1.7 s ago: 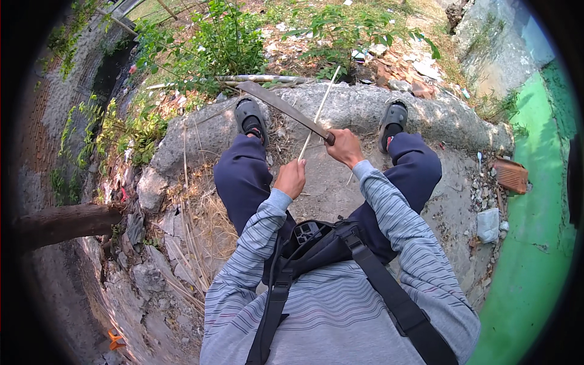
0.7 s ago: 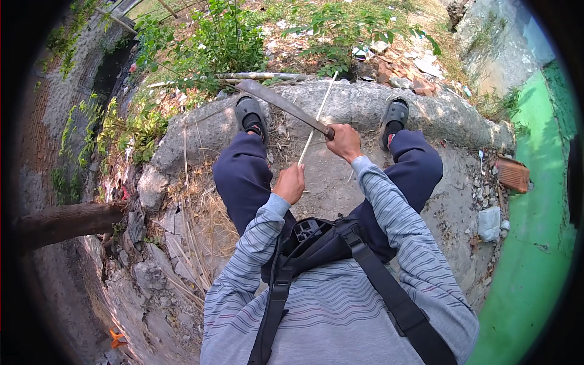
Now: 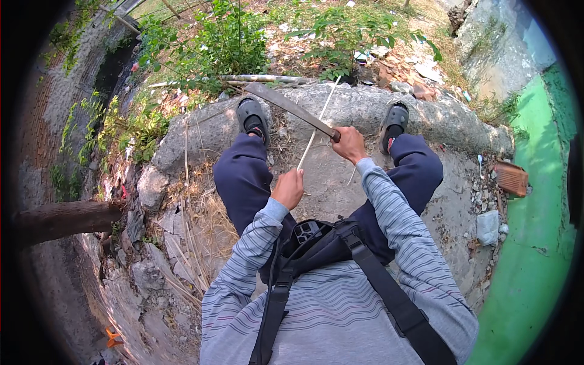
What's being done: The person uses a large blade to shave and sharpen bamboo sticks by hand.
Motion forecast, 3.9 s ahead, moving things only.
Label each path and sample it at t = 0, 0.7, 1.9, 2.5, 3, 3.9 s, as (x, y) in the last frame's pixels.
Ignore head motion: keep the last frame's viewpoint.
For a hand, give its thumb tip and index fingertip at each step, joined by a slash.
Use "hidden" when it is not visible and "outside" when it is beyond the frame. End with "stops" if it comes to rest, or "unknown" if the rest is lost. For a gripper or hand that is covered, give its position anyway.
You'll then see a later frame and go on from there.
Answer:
long machete with wooden handle: (292, 108) (301, 101) (302, 108) (325, 102) (303, 104) (277, 131)
thin pale bamboo stick: (315, 132) (312, 138) (307, 150) (307, 169) (309, 146) (314, 135)
left hand: (302, 171)/(297, 180) (296, 180)/(292, 187) (291, 196)/(287, 203) (290, 208)/(286, 216) (293, 184)/(292, 196) (303, 163)/(303, 178)
right hand: (337, 136)/(336, 135) (335, 136)/(338, 135) (339, 138)/(339, 137) (349, 135)/(350, 134) (334, 143)/(333, 140) (318, 161)/(318, 156)

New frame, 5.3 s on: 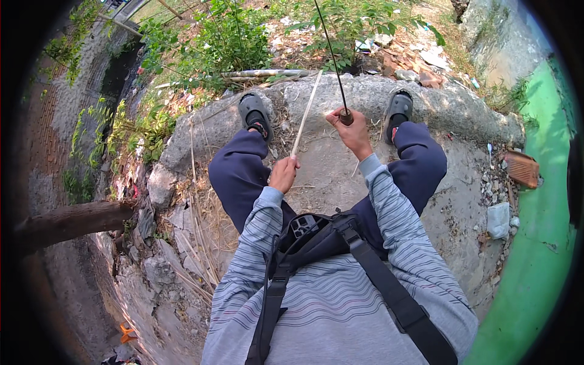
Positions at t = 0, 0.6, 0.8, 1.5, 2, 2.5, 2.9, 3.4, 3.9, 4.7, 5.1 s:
long machete with wooden handle: (334, 62) (297, 91) (275, 117) (281, 117) (278, 123) (280, 123) (274, 132) (279, 133) (288, 117) (287, 120) (324, 94)
thin pale bamboo stick: (302, 126) (313, 126) (317, 120) (313, 123) (313, 125) (312, 128) (310, 127) (313, 127) (312, 132) (309, 139) (302, 154)
left hand: (294, 155)/(296, 168) (300, 155)/(310, 171) (306, 157)/(306, 170) (300, 162)/(295, 168) (300, 166)/(295, 172) (300, 167)/(295, 173) (297, 167)/(292, 175) (299, 168)/(294, 174) (296, 173)/(292, 178) (291, 183)/(287, 189) (287, 187)/(282, 196)
right hand: (327, 117)/(332, 118) (324, 134)/(331, 132) (318, 146)/(321, 139) (317, 147)/(321, 147) (317, 147)/(321, 146) (321, 146)/(324, 144) (317, 150)/(321, 148) (322, 146)/(325, 143) (327, 139)/(331, 136) (328, 139)/(331, 135) (340, 128)/(345, 131)

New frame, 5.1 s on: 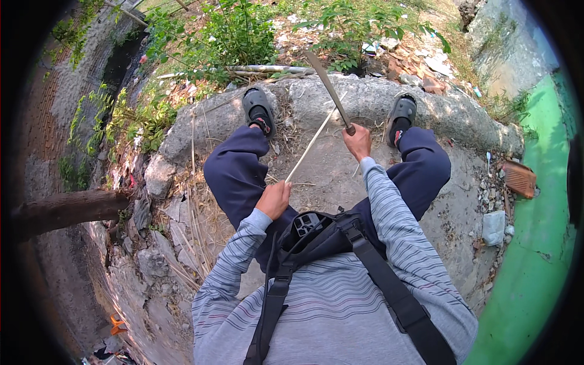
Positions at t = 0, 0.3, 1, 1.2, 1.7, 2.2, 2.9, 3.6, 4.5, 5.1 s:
long machete with wooden handle: (331, 92) (346, 94) (430, 67) (411, 72) (358, 64) (336, 80) (372, 80) (376, 76) (314, 102) (314, 121)
thin pale bamboo stick: (307, 151) (310, 153) (252, 77) (265, 94) (271, 108) (263, 78) (354, 58) (359, 55) (340, 104) (335, 128)
left hand: (290, 184)/(285, 192) (292, 181)/(286, 189) (283, 80)/(274, 78) (286, 89)/(282, 88) (289, 112)/(288, 110) (288, 97)/(289, 89) (338, 123)/(337, 134) (330, 131)/(336, 137) (322, 144)/(326, 156) (322, 159)/(321, 172)
right hand: (345, 128)/(350, 131) (341, 119)/(341, 120) (401, 69)/(393, 72) (394, 81)/(385, 82) (356, 105)/(359, 108) (333, 120)/(337, 121) (353, 88)/(350, 90) (359, 86)/(354, 87) (340, 136)/(351, 137) (336, 154)/(346, 156)

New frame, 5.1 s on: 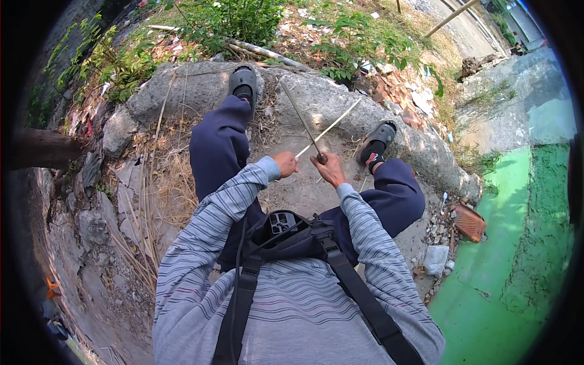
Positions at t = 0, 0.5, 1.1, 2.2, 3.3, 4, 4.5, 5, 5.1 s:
long machete with wooden handle: (302, 120) (302, 123) (322, 121) (296, 116) (305, 111) (313, 111) (300, 103) (267, 107) (270, 108)
thin pale bamboo stick: (323, 133) (323, 132) (323, 137) (293, 134) (304, 134) (300, 130) (300, 125) (306, 130) (305, 131)
left hand: (301, 160)/(295, 172) (297, 160)/(294, 172) (293, 166)/(291, 178) (247, 152)/(239, 149) (258, 157)/(252, 152) (254, 150)/(249, 145) (248, 148)/(245, 141) (262, 154)/(260, 149) (261, 154)/(258, 149)
right hand: (313, 158)/(322, 162) (315, 159)/(322, 163) (325, 156)/(330, 160) (294, 157)/(299, 163) (306, 149)/(308, 152) (311, 149)/(313, 152) (298, 148)/(302, 153) (284, 160)/(287, 160) (284, 159)/(287, 161)

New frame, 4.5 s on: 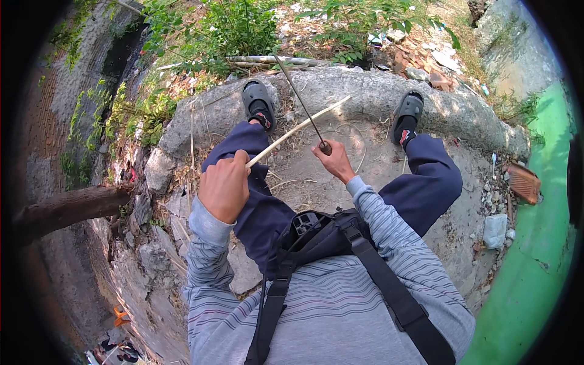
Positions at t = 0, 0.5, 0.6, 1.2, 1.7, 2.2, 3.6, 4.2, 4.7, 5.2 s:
long machete with wooden handle: (302, 104) (266, 121) (269, 121) (259, 132) (274, 118) (296, 108) (301, 101) (326, 101) (323, 110) (338, 99)
thin pale bamboo stick: (290, 133) (294, 135) (294, 136) (296, 137) (296, 137) (296, 137) (294, 135) (297, 137) (280, 142) (282, 108)
left hand: (246, 170)/(242, 165) (259, 173)/(255, 169) (258, 173)/(254, 170) (260, 173)/(254, 172) (259, 173)/(252, 171) (258, 172)/(251, 170) (250, 164)/(246, 161) (256, 166)/(249, 164) (127, 185)/(126, 149) (268, 126)/(242, 90)
right hand: (313, 149)/(320, 152) (296, 167)/(302, 165) (297, 166)/(303, 166) (299, 165)/(306, 165) (307, 155)/(312, 154) (316, 147)/(320, 147) (321, 138)/(326, 138) (335, 136)/(340, 138) (328, 137)/(333, 142) (331, 123)/(339, 129)

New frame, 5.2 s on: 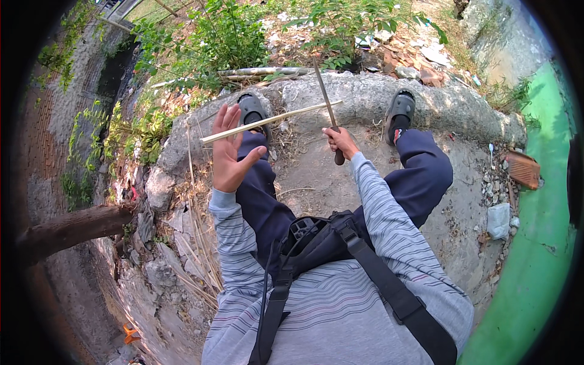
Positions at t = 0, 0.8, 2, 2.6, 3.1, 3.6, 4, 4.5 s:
long machete with wooden handle: (328, 106) (327, 99) (317, 101) (318, 104) (306, 102) (286, 98) stops
left hand: (259, 141)/(231, 107) (254, 95)/(282, 119) (231, 99)/(260, 116) (233, 98)/(260, 117) (254, 103)/(256, 101) (247, 104)/(264, 115) stops
right hand: (323, 130)/(332, 136) (333, 133)/(338, 138) (323, 135)/(328, 140) (325, 140)/(329, 145) (317, 140)/(323, 143) (305, 138)/(314, 142) (306, 140)/(314, 143) (310, 140)/(316, 141)

